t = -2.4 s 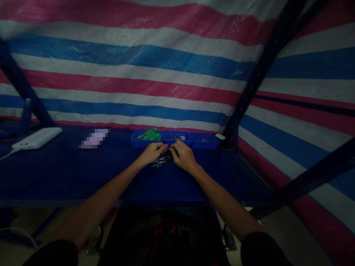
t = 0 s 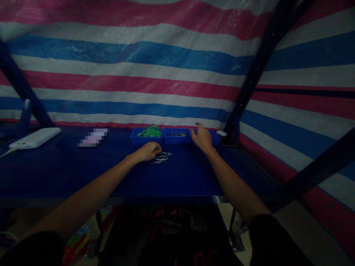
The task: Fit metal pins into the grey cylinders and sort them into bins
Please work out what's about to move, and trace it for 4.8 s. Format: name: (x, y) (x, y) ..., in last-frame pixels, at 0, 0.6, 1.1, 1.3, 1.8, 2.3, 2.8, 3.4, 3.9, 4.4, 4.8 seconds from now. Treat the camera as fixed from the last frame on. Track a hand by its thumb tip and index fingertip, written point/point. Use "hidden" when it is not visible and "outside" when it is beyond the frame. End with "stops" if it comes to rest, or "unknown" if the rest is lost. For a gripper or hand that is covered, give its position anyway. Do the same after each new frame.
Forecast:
left hand: (160, 151)/(160, 154) (162, 144)/(163, 144) (161, 156)/(161, 157) (161, 157)/(162, 158) (158, 156)/(159, 157) (159, 142)/(160, 142) (160, 157)/(160, 157) (162, 141)/(162, 149) (155, 150)/(155, 152) (162, 143)/(164, 145) (164, 150)/(165, 150)
right hand: (192, 130)/(197, 124) (182, 133)/(182, 135) (175, 141)/(177, 133) (153, 174)/(152, 156) (153, 171)/(156, 161) (167, 147)/(166, 146) (202, 129)/(205, 127) (169, 145)/(168, 145) (184, 136)/(187, 132) (169, 143)/(169, 143) (198, 132)/(203, 128)

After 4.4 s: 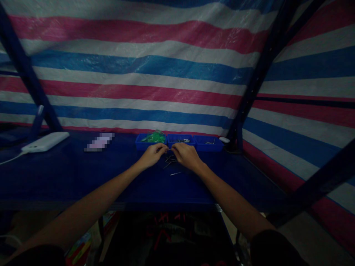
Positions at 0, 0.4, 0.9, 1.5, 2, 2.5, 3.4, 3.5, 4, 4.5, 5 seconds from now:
left hand: (167, 148)/(168, 150) (167, 156)/(169, 156) (169, 161)/(170, 161) (171, 146)/(173, 146) (172, 164)/(171, 164) (175, 149)/(174, 152) (171, 147)/(171, 150) (173, 147)/(172, 150) (178, 167)/(178, 167) (178, 163)/(179, 160) (176, 152)/(174, 159)
right hand: (173, 149)/(173, 149) (201, 138)/(206, 134) (176, 154)/(175, 153) (177, 149)/(176, 149) (206, 136)/(207, 136) (175, 152)/(174, 150) (176, 149)/(175, 147) (177, 149)/(176, 148) (209, 136)/(211, 135) (180, 147)/(180, 146) (177, 154)/(177, 154)

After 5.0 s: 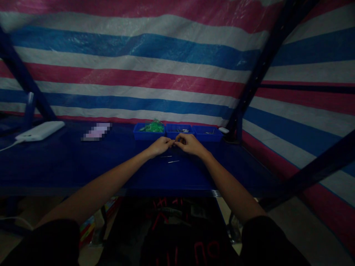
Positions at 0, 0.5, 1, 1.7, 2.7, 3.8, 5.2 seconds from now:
blue plastic bin: (179, 131) (179, 131) (179, 131) (179, 131) (179, 131) (179, 119) (181, 109)
blue plastic bin: (207, 134) (207, 134) (207, 134) (207, 134) (207, 134) (207, 125) (201, 118)
pile of grey cylinders: (181, 131) (181, 131) (181, 131) (181, 131) (181, 131) (180, 119) (180, 118)
pile of metal pins: (209, 132) (209, 132) (209, 132) (209, 132) (209, 132) (207, 130) (200, 128)
thin metal pin: (174, 162) (174, 162) (174, 162) (174, 162) (173, 150) hidden hidden
left hand: (174, 141)/(172, 148) (175, 141)/(171, 147) (173, 144)/(173, 146) (173, 138)/(174, 136) (170, 150)/(171, 151) (181, 133)/(178, 135) (175, 134)/(177, 132)
right hand: (175, 143)/(176, 143) (179, 139)/(178, 139) (183, 135)/(183, 133) (177, 140)/(175, 139) (173, 142)/(174, 141) (205, 131)/(206, 140) (208, 130)/(208, 127)

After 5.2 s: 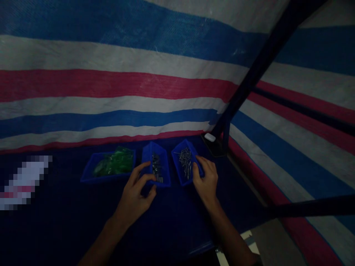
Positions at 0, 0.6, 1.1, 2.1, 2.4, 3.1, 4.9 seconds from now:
blue plastic bin: (156, 164) (160, 162) (158, 162) (156, 164) (156, 165) (148, 172) hidden
blue plastic bin: (186, 161) (185, 158) (185, 160) (181, 161) (182, 162) (181, 164) (191, 140)
pile of grey cylinders: (157, 168) (160, 167) (163, 166) hidden hidden (163, 184) (163, 184)
pile of metal pins: (185, 161) (179, 161) (180, 165) (174, 167) (172, 168) (178, 170) (178, 170)
left hand: (152, 183)/(155, 181) (157, 182)/(166, 179) (162, 181)/(160, 171) (161, 185)/(145, 169) (157, 185)/(145, 167) (144, 195)/(134, 176) unknown
right hand: (196, 165)/(195, 157) (186, 169)/(184, 160) (185, 176)/(193, 163) (177, 179)/(197, 160) (178, 180)/(198, 160) (183, 182)/(192, 162) (200, 139)/(206, 133)

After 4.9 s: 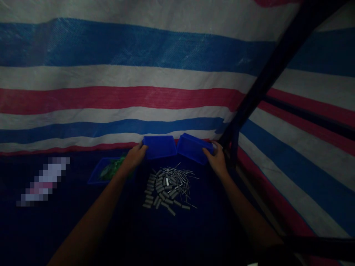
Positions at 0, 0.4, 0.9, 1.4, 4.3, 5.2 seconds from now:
blue plastic bin: (110, 171) (110, 171) (110, 171) (110, 171) hidden (112, 156)
heap of small green plastic bags: (113, 169) (113, 169) (113, 169) (113, 169) (129, 206) (146, 212)
right hand: (205, 148)/(211, 142) (204, 149)/(204, 146) (204, 153)/(200, 145) (206, 151)/(207, 144) (128, 195)/(132, 171) (147, 207)/(151, 186)

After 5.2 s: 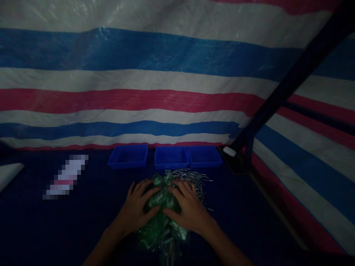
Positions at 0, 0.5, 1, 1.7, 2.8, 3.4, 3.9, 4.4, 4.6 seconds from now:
blue plastic bin: (129, 157) (129, 157) (129, 155) (136, 156) (134, 163) stops
small green plastic bag: hidden hidden hidden hidden hidden outside outside outside (164, 198)
left hand: (156, 205)/(160, 188) (148, 182)/(152, 177) (145, 167)/(146, 159) (157, 166)/(156, 156) outside outside outside outside (135, 243)/(135, 222)
right hand: (165, 208)/(167, 187) (176, 180)/(179, 172) (181, 174)/(182, 168) (187, 157)/(187, 152) (180, 248)/(176, 221) outside outside outside (167, 214)/(160, 196)

